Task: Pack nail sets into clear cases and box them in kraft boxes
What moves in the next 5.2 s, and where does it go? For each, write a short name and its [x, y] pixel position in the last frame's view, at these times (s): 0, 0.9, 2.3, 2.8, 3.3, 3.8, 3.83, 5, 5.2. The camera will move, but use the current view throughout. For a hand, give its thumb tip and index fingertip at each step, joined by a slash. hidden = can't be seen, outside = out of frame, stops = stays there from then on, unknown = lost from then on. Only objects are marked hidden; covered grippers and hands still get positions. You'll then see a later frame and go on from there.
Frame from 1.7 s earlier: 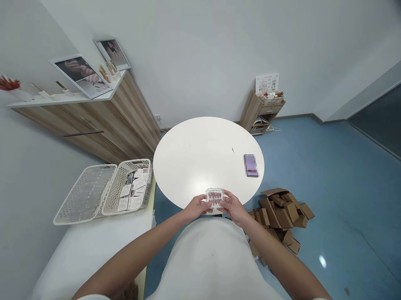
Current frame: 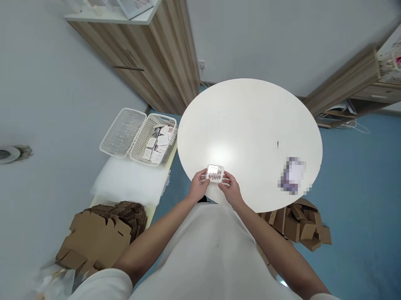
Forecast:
clear plastic case with nail set: [215, 173] [186, 145] stops
white foam wrapping sheet: [130, 182] [130, 182] [130, 182] [130, 182] [130, 182] [130, 182] [130, 182] [119, 184] [118, 185]
left hand: [210, 180]/[207, 169] [183, 152]/[182, 143] [171, 195]/[170, 188] [147, 203]/[147, 196] [129, 191]/[123, 187] [144, 188]/[145, 186] [144, 188]/[145, 187] [133, 183]/[137, 182] [130, 183]/[136, 182]
right hand: [220, 184]/[224, 172] [185, 154]/[193, 144] [182, 190]/[182, 184] [149, 193]/[153, 187] [132, 184]/[136, 177] [150, 183]/[150, 173] [151, 182]/[150, 174] [134, 182]/[132, 177] [133, 188]/[129, 183]

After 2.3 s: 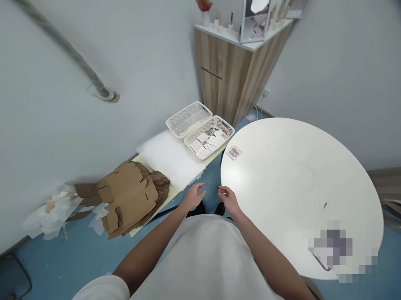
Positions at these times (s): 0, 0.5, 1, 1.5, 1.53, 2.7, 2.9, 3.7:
left hand: [205, 191]/[205, 184] [184, 185]/[185, 179] [174, 167]/[169, 160] [182, 170]/[180, 169] [182, 170]/[180, 169] [177, 162]/[179, 162] [175, 161]/[179, 162] [174, 162]/[176, 164]
right hand: [219, 193]/[218, 187] [194, 179]/[196, 175] [181, 163]/[184, 159] [186, 169]/[188, 161] [186, 169]/[188, 161] [178, 162]/[177, 157] [176, 166]/[174, 160] [176, 166]/[179, 161]

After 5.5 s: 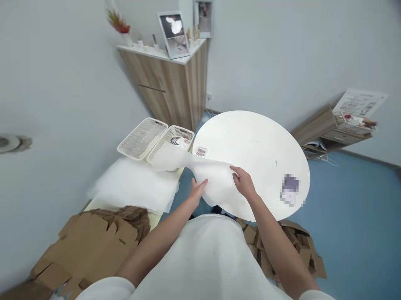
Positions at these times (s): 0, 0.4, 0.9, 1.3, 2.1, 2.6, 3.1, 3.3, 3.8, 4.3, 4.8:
clear plastic case with nail set: [201, 152] [201, 152] [201, 152] [201, 152] [201, 152] [200, 153] [212, 156] [226, 163] [246, 182] [240, 189] [240, 189]
white foam wrapping sheet: [200, 171] [232, 177] [236, 179] [232, 176] stops
right hand: [235, 175]/[229, 168] [254, 182]/[258, 175] [255, 186]/[258, 176] [243, 199]/[247, 186] [235, 188]/[238, 176] [201, 163]/[208, 157] [210, 167]/[215, 160] [226, 176]/[231, 167] [244, 198]/[245, 187] [241, 206]/[237, 203] [233, 211]/[235, 205]

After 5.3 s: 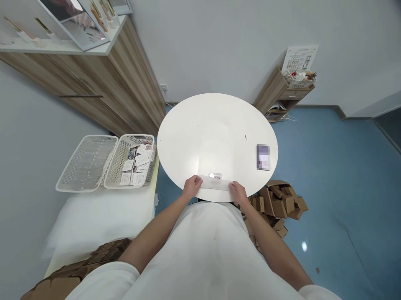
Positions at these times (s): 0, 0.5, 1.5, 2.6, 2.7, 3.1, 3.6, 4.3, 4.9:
left hand: [202, 181]/[201, 183] [201, 181]/[204, 174] [213, 191]/[213, 186] [203, 175]/[199, 178] [202, 176]/[199, 178] [203, 175]/[207, 166] [209, 186]/[213, 175] [209, 185]/[208, 185] [198, 177]/[194, 183]
right hand: [231, 185]/[230, 188] [229, 184]/[227, 179] [222, 191]/[219, 187] [227, 173]/[225, 173] [227, 174]/[226, 172] [225, 176]/[221, 171] [218, 187]/[217, 178] [218, 187]/[218, 186] [228, 182]/[225, 179]

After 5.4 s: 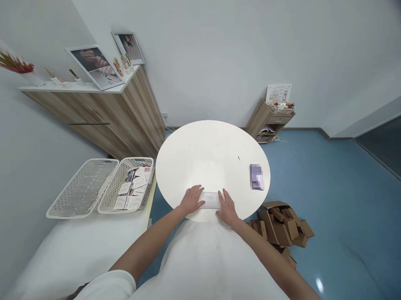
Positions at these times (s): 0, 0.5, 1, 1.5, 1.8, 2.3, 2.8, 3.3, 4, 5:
white foam wrapping sheet: [210, 188] [208, 194] [206, 191] [205, 190] [205, 190] [204, 196] [204, 193] [204, 194] [204, 194] [209, 196]
left hand: [203, 202]/[204, 190] [203, 215]/[207, 204] [201, 205]/[200, 205] [192, 200]/[190, 203] [194, 202]/[194, 190] [199, 213]/[203, 202] [193, 197]/[192, 202] [187, 200]/[187, 203] [202, 214]/[207, 200] [208, 219]/[217, 205]
right hand: [219, 212]/[219, 193] [215, 221]/[210, 204] [212, 206]/[212, 200] [221, 198]/[220, 199] [216, 199]/[218, 189] [211, 215]/[209, 205] [215, 198]/[215, 198] [219, 198]/[221, 198] [215, 199]/[217, 198] [220, 204]/[218, 198]

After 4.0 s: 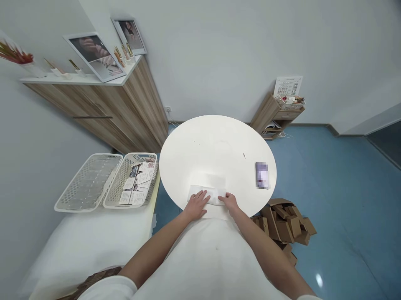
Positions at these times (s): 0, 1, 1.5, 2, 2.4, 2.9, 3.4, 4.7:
left hand: [206, 211]/[211, 197] [212, 216]/[221, 202] [199, 209]/[189, 197] [200, 201]/[198, 200] [208, 203]/[208, 202] [207, 205]/[212, 199] [211, 203]/[212, 198] [210, 203]/[203, 195]
right hand: [219, 197]/[221, 195] [224, 201]/[222, 195] [215, 203]/[216, 191] [209, 208]/[210, 195] [209, 209]/[210, 193] [210, 208]/[211, 191] [210, 210]/[204, 192] [219, 207]/[217, 196]

